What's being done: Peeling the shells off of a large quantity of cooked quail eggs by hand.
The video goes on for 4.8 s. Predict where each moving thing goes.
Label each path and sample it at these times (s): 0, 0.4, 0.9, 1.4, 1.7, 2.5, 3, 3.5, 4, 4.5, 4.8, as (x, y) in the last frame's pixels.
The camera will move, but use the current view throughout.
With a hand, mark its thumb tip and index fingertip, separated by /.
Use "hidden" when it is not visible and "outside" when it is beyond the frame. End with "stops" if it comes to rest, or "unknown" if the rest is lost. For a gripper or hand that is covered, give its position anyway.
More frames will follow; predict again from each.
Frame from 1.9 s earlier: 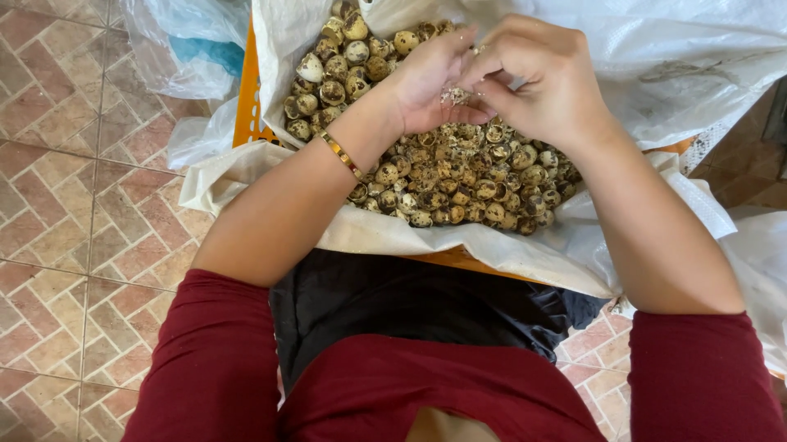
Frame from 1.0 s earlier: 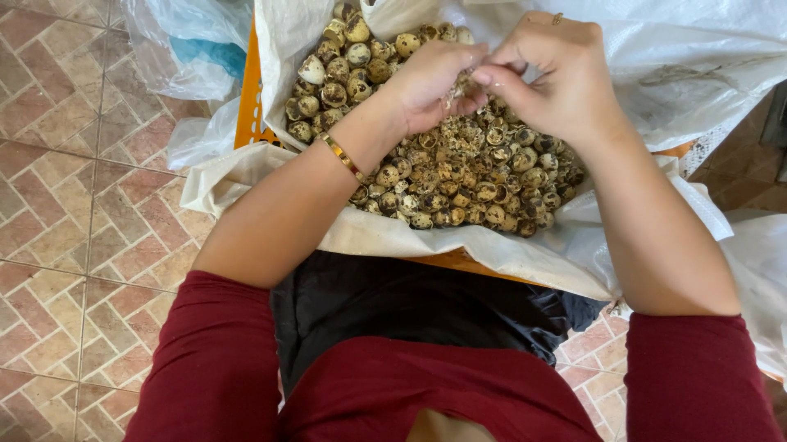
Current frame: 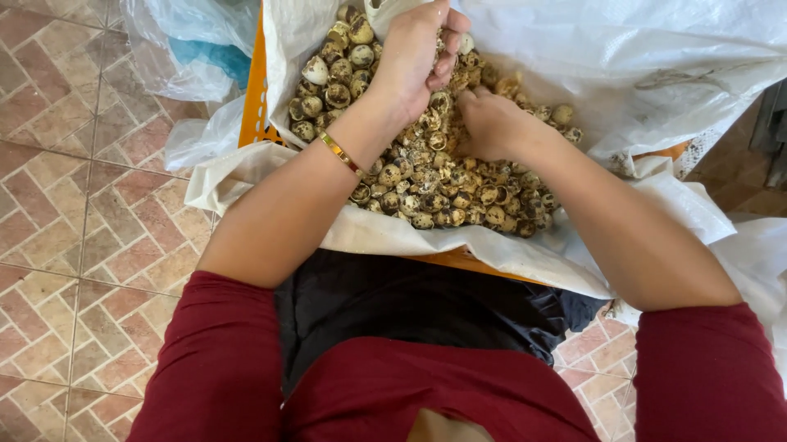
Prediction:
clump of crushed quail eggshells: (440, 47) (442, 47) (441, 47) (472, 102) (464, 104) (463, 86) (477, 86) (482, 78) (478, 59) (473, 38) (483, 58)
left hand: (449, 10)/(467, 28) (448, 6)/(468, 29) (449, 7)/(468, 28) (492, 47)/(514, 91) (491, 61)/(509, 92) (485, 29)/(469, 81) (484, 92)/(499, 78) (487, 68)/(496, 87) (482, 49)/(464, 76) (477, 45)/(501, 37) (495, 36)/(497, 65)
right hand: (467, 152)/(463, 111) (477, 147)/(462, 138) (470, 141)/(455, 135) (485, 93)/(457, 73) (476, 90)/(472, 86) (490, 39)/(496, 49) (504, 35)/(502, 17) (499, 47)/(492, 9) (500, 39)/(494, 7) (503, 36)/(493, 4) (506, 36)/(493, 4)

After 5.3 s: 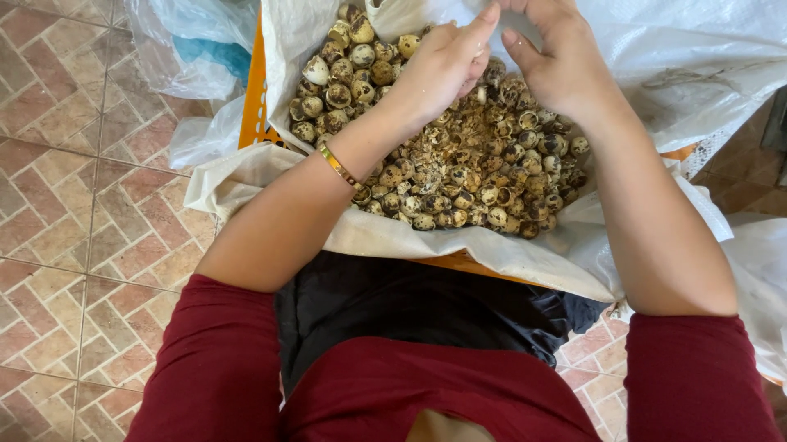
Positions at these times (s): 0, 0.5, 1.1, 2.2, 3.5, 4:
clump of crushed quail eggshells: (478, 53) (495, 78) (492, 66) (474, 76) hidden hidden
left hand: (493, 15)/(462, 82) (493, 74)/(524, 81) (502, 40)/(477, 82) (483, 93)/(459, 84) (462, 67)/(469, 81) (458, 79)/(468, 87)
right hand: (504, 32)/(489, 1) (515, 22)/(499, 6) (523, 6)/outside (488, 33)/(454, 53) (508, 25)/(505, 93) (471, 140)/(471, 126)

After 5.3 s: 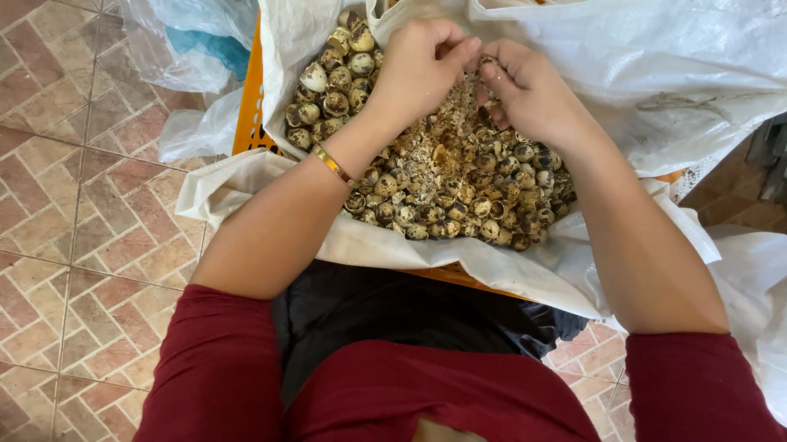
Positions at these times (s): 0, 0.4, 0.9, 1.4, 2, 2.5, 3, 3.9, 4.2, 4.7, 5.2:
speckled quail eggshell pieces: (487, 64) (490, 85) (497, 100) (497, 86) (497, 69) (488, 82) (477, 99) (479, 98) (480, 98) (483, 106) (474, 116)
left hand: (478, 44)/(473, 69) (476, 44)/(470, 69) (473, 47)/(469, 76) (424, 110)/(427, 106) (476, 85)/(462, 87) (481, 81)/(466, 76) (478, 84)/(464, 73) (478, 38)/(471, 62) (474, 59)/(467, 76) (477, 106)/(468, 102) (467, 128)/(455, 107)
right hand: (485, 68)/(471, 77) (492, 57)/(488, 78) (482, 60)/(474, 85) (502, 47)/(500, 81) (498, 59)/(484, 51) (495, 48)/(489, 63) (474, 84)/(456, 82) (465, 72)/(465, 98) (471, 80)/(457, 96) (467, 81)/(452, 92) (462, 126)/(449, 124)

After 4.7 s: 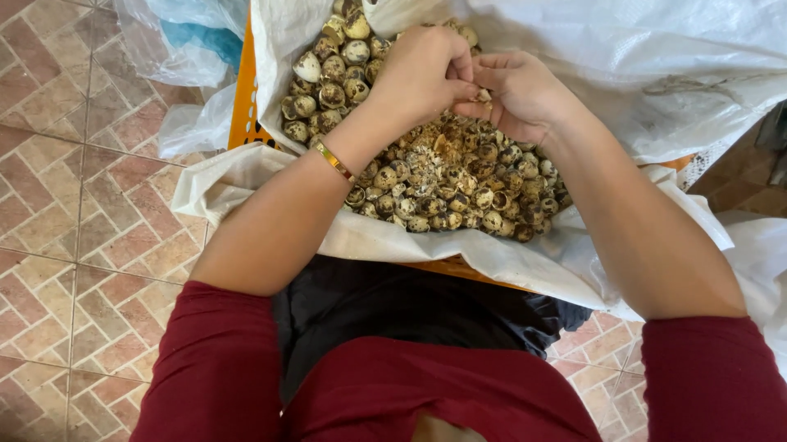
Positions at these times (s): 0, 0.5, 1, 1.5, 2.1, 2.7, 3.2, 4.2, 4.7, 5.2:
speckled quail eggshell pieces: (482, 96) (472, 106) (461, 86) (472, 85) (485, 79) (470, 68) (480, 78) (483, 68) (485, 68) (460, 83)
left hand: (476, 96)/(466, 92) (466, 119)/(453, 97) (463, 102)/(466, 82) (465, 95)/(456, 99) (474, 79)/(451, 91) (471, 54)/(462, 78) (479, 57)/(466, 87) (478, 32)/(481, 80) (470, 13)/(488, 73) (490, 56)/(501, 69)
right hand: (465, 70)/(450, 82) (461, 117)/(448, 115) (471, 82)/(452, 60) (475, 85)/(456, 77) (458, 101)/(445, 75) (461, 71)/(478, 99) (461, 79)/(500, 98) (489, 74)/(484, 74) (458, 76)/(480, 82) (477, 62)/(484, 73)

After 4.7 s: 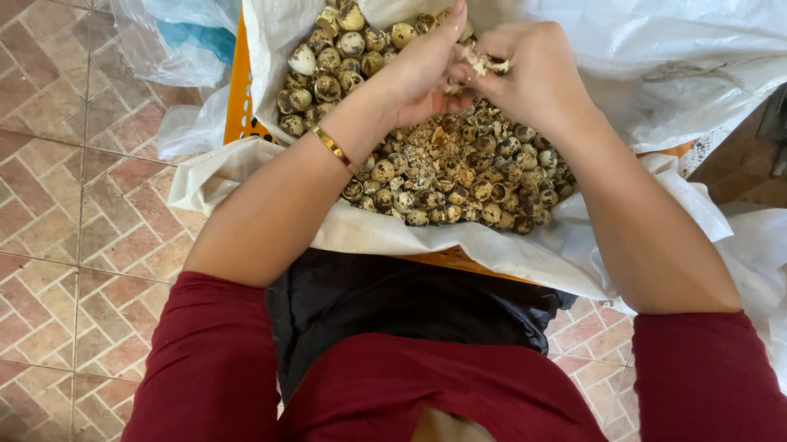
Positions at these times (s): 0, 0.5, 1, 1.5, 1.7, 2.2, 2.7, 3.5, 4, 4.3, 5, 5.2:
speckled quail eggshell pieces: (481, 63) (456, 78) (469, 74) (477, 67) (471, 78) (463, 44) (454, 31) (439, 10) (447, 22) (449, 21) (442, 18) hidden
left hand: (464, 6)/(484, 67) (486, 50)/(497, 63) (480, 76)/(495, 54) (489, 43)/(491, 80) (487, 27)/(461, 78) (463, 46)/(484, 53) (478, 34)/(453, 78) (456, 7)/(468, 25) (461, 27)/(472, 28) (459, 27)/(472, 27) (453, 26)/(468, 27) (462, 38)/(467, 36)
right hand: (454, 71)/(476, 77) (473, 57)/(479, 67) (515, 26)/outside (510, 13)/(490, 5) (508, 4)/(490, 5) (499, 54)/(500, 39) (493, 42)/(488, 30) (466, 104)/(449, 61) (460, 138)/(461, 89) (473, 100)/(461, 100) (486, 130)/(451, 121) (468, 133)/(463, 117)

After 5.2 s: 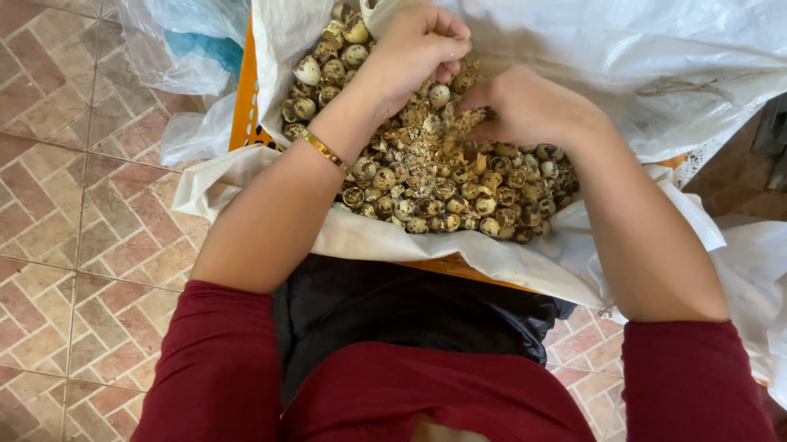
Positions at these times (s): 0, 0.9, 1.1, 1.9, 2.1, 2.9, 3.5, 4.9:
handful of broken quail eggshells: (470, 119) (458, 88) (458, 94) (443, 43) (438, 33) (460, 93) (446, 58) (453, 85)
left hand: (461, 48)/(466, 46) (484, 56)/(488, 68) (483, 79)/(490, 83) (477, 50)/(467, 56) (465, 24)/(475, 47) (465, 24)/(491, 80) (465, 9)/(461, 69) (466, 16)/(486, 53)
right hand: (466, 140)/(462, 125) (480, 55)/(476, 57) (502, 48)/(511, 77) (450, 124)/(452, 124) (431, 135)/(440, 113) (464, 83)/(458, 79) (500, 67)/(487, 79) (465, 71)/(455, 68)

